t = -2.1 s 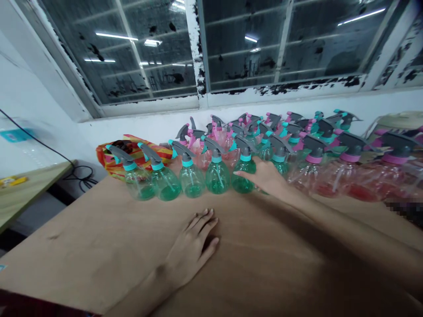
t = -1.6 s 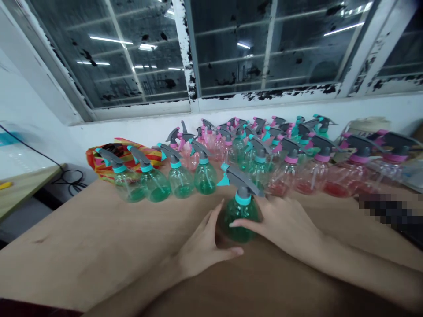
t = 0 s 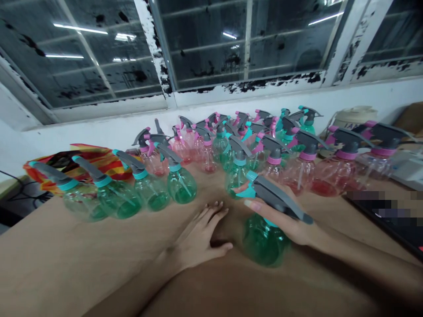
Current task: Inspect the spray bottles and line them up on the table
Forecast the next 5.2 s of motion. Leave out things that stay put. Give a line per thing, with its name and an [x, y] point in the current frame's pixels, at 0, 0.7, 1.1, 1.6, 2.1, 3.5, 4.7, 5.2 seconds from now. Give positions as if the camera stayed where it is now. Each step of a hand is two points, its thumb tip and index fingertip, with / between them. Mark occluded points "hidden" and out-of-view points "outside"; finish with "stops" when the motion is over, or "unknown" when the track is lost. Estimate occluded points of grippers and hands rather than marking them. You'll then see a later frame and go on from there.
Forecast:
green spray bottle with teal collar: [266, 230] [259, 219] [261, 222] [260, 221] [260, 222] [260, 222] [258, 227] [261, 231]
right hand: [249, 204]/[242, 195] [242, 197]/[236, 189] [241, 196]/[240, 195] [243, 199]/[234, 183] [241, 199]/[239, 194] [245, 200]/[238, 187] [245, 207]/[231, 187] [241, 207]/[243, 208]

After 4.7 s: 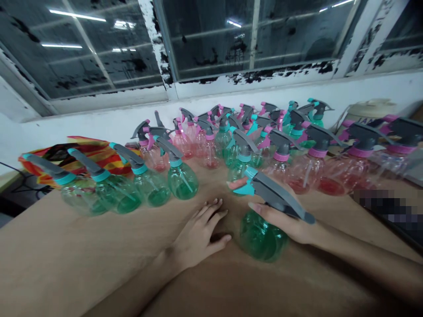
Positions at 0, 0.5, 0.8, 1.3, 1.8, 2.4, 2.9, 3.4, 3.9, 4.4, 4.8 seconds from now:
green spray bottle with teal collar: [264, 227] [266, 231] [264, 229] [261, 226] [224, 197] [212, 176] [211, 172] stops
green spray bottle with teal collar: [241, 170] [241, 170] [241, 170] [241, 170] [241, 170] [241, 170] [241, 170] [242, 173] [245, 199] [283, 269] [320, 269]
left hand: [228, 237]/[228, 211] [228, 238]/[227, 212] [228, 237]/[227, 211] [228, 239]/[227, 218] [206, 244]/[207, 223] [206, 242]/[208, 223] [208, 243]/[208, 222] [207, 239]/[207, 221] [215, 247]/[214, 217] outside/[268, 229] outside/[313, 230]
right hand: [249, 206]/[235, 185] [245, 206]/[247, 207] unknown

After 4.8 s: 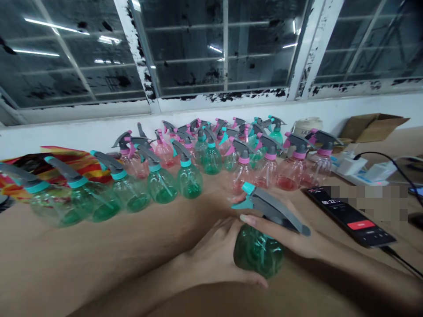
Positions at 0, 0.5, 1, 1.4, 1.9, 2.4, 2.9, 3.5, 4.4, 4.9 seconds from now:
green spray bottle with teal collar: [260, 240] [239, 201] [233, 189] [232, 189] [230, 189] [230, 188] [230, 187] [231, 189] stops
left hand: [268, 287]/[261, 215] [212, 238]/[213, 209] unknown
right hand: [246, 220]/[238, 205] [235, 191]/[230, 183] [231, 182]/[236, 186] [230, 185]/[225, 175] [231, 186]/[225, 174] unknown

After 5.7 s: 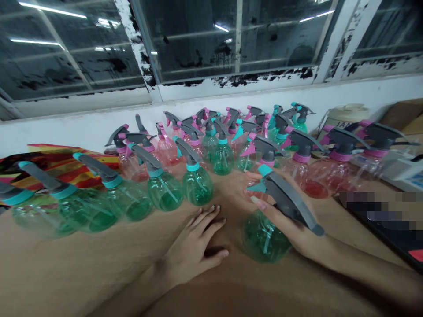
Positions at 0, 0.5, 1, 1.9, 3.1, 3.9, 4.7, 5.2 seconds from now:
green spray bottle with teal collar: [268, 227] [268, 230] [272, 238] [261, 236] [226, 181] [228, 177] stops
pink spray bottle with grey trigger: [266, 166] [266, 166] [266, 166] [266, 166] [266, 166] hidden [306, 246] [284, 236]
right hand: [255, 203]/[257, 177] [255, 202]/[249, 194] [254, 205]/[261, 216] [264, 245]/[267, 206] [223, 185]/[239, 167] unknown

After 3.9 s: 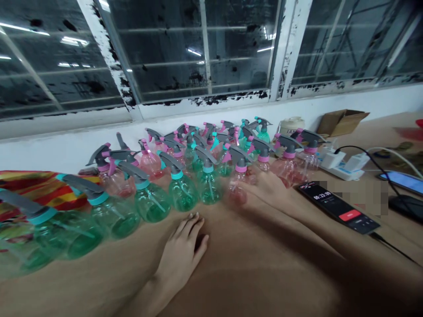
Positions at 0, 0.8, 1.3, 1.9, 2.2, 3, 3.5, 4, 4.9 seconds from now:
pink spray bottle with grey trigger: hidden [255, 214] [244, 213] stops
left hand: [205, 234]/[205, 222] [205, 235]/[205, 222] [205, 238]/[207, 222] [206, 238]/[206, 222] [208, 242]/[207, 222] stops

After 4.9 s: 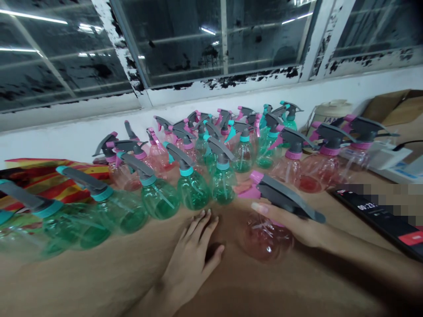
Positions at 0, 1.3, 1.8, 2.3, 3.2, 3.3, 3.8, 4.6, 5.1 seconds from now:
pink spray bottle with grey trigger: [269, 230] [271, 231] [270, 232] [274, 219] [258, 174] stops
pink spray bottle with grey trigger: [288, 169] [288, 169] [288, 169] [288, 169] [288, 169] [288, 169] [289, 170] [319, 265] [278, 245]
right hand: [254, 205]/[263, 212] [252, 206]/[251, 210] [252, 228]/[248, 182] [271, 215]/[274, 199] [263, 172]/[268, 157] [284, 172]/[282, 163] [287, 166]/[293, 160] [304, 249]/[287, 184] [262, 214]/[250, 209]

